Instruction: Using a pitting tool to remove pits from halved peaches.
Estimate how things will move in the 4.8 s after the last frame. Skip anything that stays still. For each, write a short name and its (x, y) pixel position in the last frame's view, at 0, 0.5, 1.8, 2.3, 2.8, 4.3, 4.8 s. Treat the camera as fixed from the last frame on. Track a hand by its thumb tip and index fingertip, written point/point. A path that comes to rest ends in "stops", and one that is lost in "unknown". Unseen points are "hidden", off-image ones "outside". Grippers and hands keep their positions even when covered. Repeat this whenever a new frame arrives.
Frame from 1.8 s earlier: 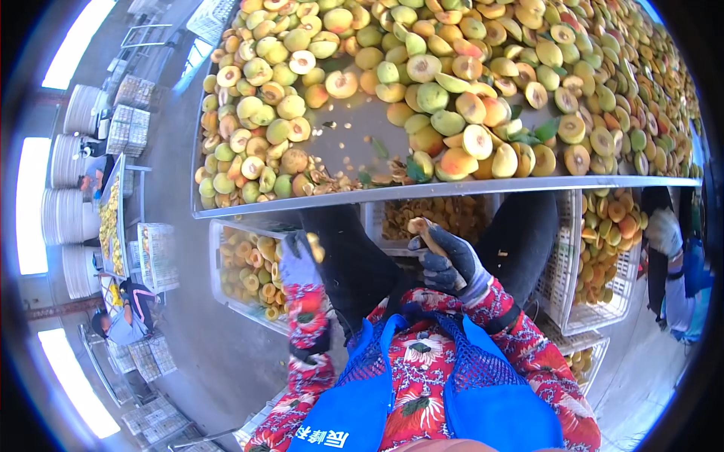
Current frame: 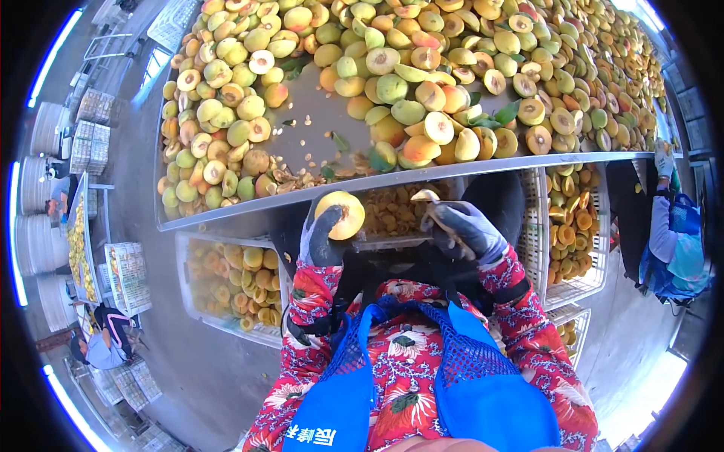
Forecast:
pitting tool with wooden handle: (436, 210) (400, 230) (413, 256) (413, 255) (400, 239) (390, 231) (403, 215)
yellow-orange peach half: (340, 215) (360, 222) (401, 230) (409, 231) hidden hidden hidden
yellow-green peach half: (382, 156) (382, 156) (382, 156) (382, 156) (382, 156) (375, 217) (366, 222)
left hand: (332, 209)/(339, 195) (349, 215)/(356, 204) (390, 225)/(390, 218) (389, 221)/(397, 215) (248, 262)/(231, 261) (363, 206)/(371, 197) (367, 230)/(368, 209)
right hand: (434, 205)/(430, 219) (406, 240)/(413, 233) (413, 242)/(411, 262) (418, 244)/(417, 264) (407, 227)/(398, 248) (393, 245)/(393, 237) (393, 239)/(402, 222)

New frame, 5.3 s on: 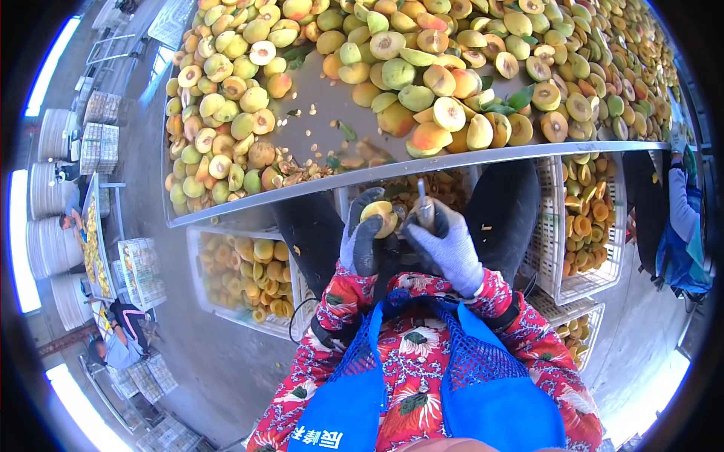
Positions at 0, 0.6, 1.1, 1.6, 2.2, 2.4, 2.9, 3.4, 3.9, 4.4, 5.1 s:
pitting tool with wooden handle: (424, 208) (404, 236) (408, 243) (421, 256) (421, 244) (426, 251) (425, 223) (417, 202) (428, 208) hidden hidden
yellow-green peach half: (379, 218) (382, 222) (396, 221) (408, 223) (411, 218) (411, 228) (350, 219) hidden hidden hidden hidden
small yellow-green peach half: (385, 102) (385, 102) (385, 102) (385, 102) (385, 102) (385, 102) (385, 102) (385, 102) (385, 102) (380, 115) (375, 132)
left hand: (378, 217)/(384, 198) (364, 209)/(386, 205) (382, 211)/(389, 206) (396, 211)/(407, 207) (391, 201)/(414, 206) (406, 207)/(425, 217) (356, 221)/(343, 206) (264, 252)/(245, 247) (357, 143)/(345, 125) (389, 133)/(371, 96) (387, 147)/(355, 112)
right hand: (403, 231)/(407, 218) (404, 251)/(415, 239) (404, 257)/(402, 249) (421, 237)/(417, 267) (427, 230)/(424, 256) (431, 232)/(428, 260) (435, 216)/(419, 238) (412, 219)/(422, 217) (429, 219)/(442, 212) (543, 399)/(550, 377) (528, 388)/(535, 378)

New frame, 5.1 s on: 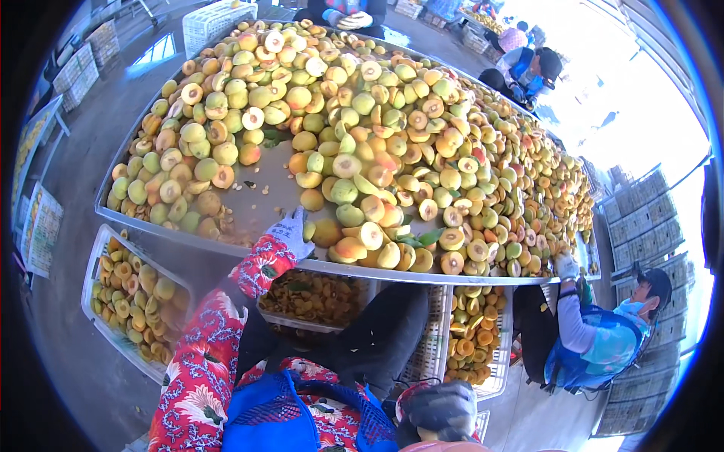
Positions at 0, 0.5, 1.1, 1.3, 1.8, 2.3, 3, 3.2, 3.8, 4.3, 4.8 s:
pitting tool with wooden handle: hidden hidden (324, 291) (313, 283) (297, 295) (314, 293) (326, 308) (330, 294) (299, 297) (313, 308) (312, 303)
small yellow-green peach half: (308, 229) (307, 228) (301, 247) (295, 256) (290, 268) hidden hidden hidden hidden hidden hidden
yellow peach half: (312, 199) (312, 199) (312, 199) (312, 199) (312, 199) (312, 199) (291, 214) (291, 218) (295, 270) (308, 281) hidden
left hand: (310, 245)/(296, 207) (310, 245)/(294, 206) (288, 236)/(311, 237) (282, 239)/(307, 249) (279, 253)/(296, 274) (165, 279)/(153, 267) (296, 222)/(291, 200) (281, 198)/(294, 208) (290, 250)/(298, 263) (296, 255)/(311, 278) (187, 268)/(174, 252)
right hand: (425, 434)/(430, 423) (414, 431)/(420, 426) (326, 311)/(330, 286) (314, 304)/(322, 279) (291, 310)/(297, 306) (317, 302)/(311, 307) (328, 317)/(323, 317) (333, 304)/(328, 304) (297, 311)/(311, 299) (318, 299)/(306, 315) (311, 304)/(305, 314)

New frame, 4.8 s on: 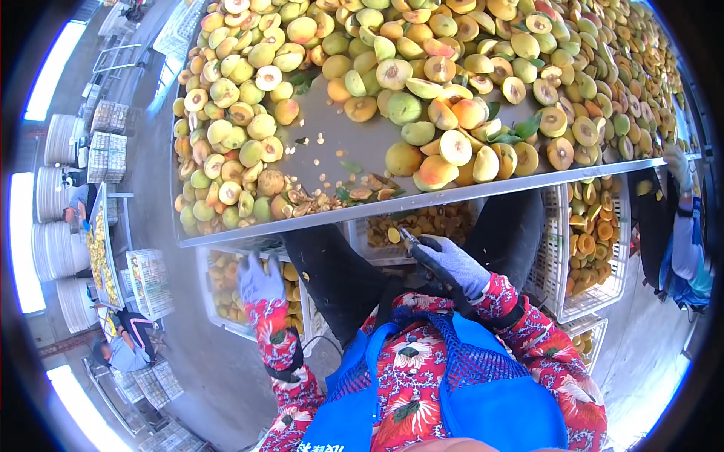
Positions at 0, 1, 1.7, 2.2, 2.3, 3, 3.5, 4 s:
pitting tool with wooden handle: (412, 244) (414, 244) (401, 262) (409, 268) (409, 269) (419, 272) (415, 252) (444, 253)
large yellow-orange peach half: (404, 158) (387, 221) (383, 244) (394, 250) (395, 252) (408, 247) hidden hidden
yellow-green peach half: (419, 132) (419, 132) (419, 132) (419, 132) (419, 132) (419, 132) (419, 132) (391, 166)
left hand: (276, 255)/(258, 246) (393, 228)/(385, 196) (373, 239)/(384, 220) (381, 231)/(392, 226) (396, 241)/(388, 227) (389, 234)/(403, 226) (264, 279)/(245, 278) (392, 170)/(373, 158)
right hand: (410, 247)/(408, 257) (415, 267)/(426, 249) (403, 278)/(417, 263) (412, 281)/(425, 267) (409, 285)/(422, 272) (424, 259)/(418, 281) (420, 248)/(407, 258) (442, 266)/(442, 272)

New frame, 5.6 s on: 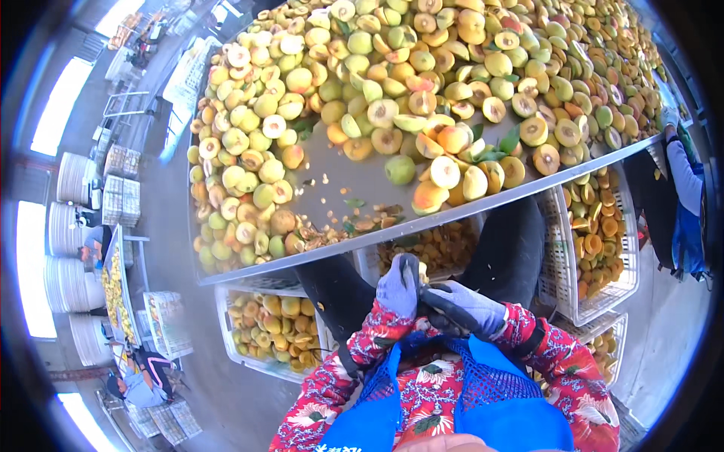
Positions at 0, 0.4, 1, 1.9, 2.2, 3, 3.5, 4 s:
pitting tool with wooden handle: (425, 290) (431, 302) (427, 282) (428, 261) (414, 264) (431, 287) (435, 270) (434, 258)
yellow-orange peach half: (358, 147) (358, 147) (358, 147) (361, 175) (394, 242) (421, 259) (357, 264) hidden
left hand: (409, 257)/(408, 251) (407, 265)/(420, 262) (270, 300)/(257, 302) (364, 176)/(348, 163) (386, 231)/(395, 224) (408, 244)/(419, 244) (338, 265)/(343, 258) (392, 185)/(364, 168)
right hand: (422, 287)/(423, 306) (430, 287)/(428, 310) (431, 270)/(415, 292) (427, 274)/(429, 276) (417, 275)/(427, 259) (433, 272)/(430, 299) (438, 261)/(436, 285) (440, 263)/(428, 277)

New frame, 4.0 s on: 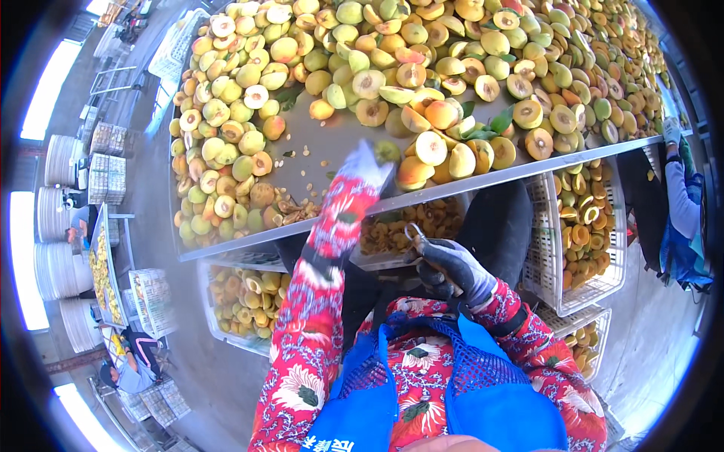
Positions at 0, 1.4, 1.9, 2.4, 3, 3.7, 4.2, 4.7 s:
pitting tool with wooden handle: (420, 242) (401, 178) (410, 220) (405, 262) (406, 271) (412, 273) (423, 276) (424, 258)
green peach half: (387, 151) (321, 229) (372, 241) (371, 252) (392, 253) (412, 256) (417, 259) hidden
left hand: (381, 164)/(353, 145) (345, 226)/(342, 200) (368, 248)/(366, 216) (367, 241)/(382, 224) (389, 239)/(395, 233) (404, 242)/(406, 237) (403, 243)/(419, 244) (289, 269)/(284, 262)
right hand: (425, 247)/(413, 261) (406, 194)/(410, 186) (395, 241)/(409, 228) (406, 277)/(420, 267) (405, 282)/(406, 282) (414, 277)/(406, 293) (424, 264)/(420, 286) (423, 247)/(412, 262)

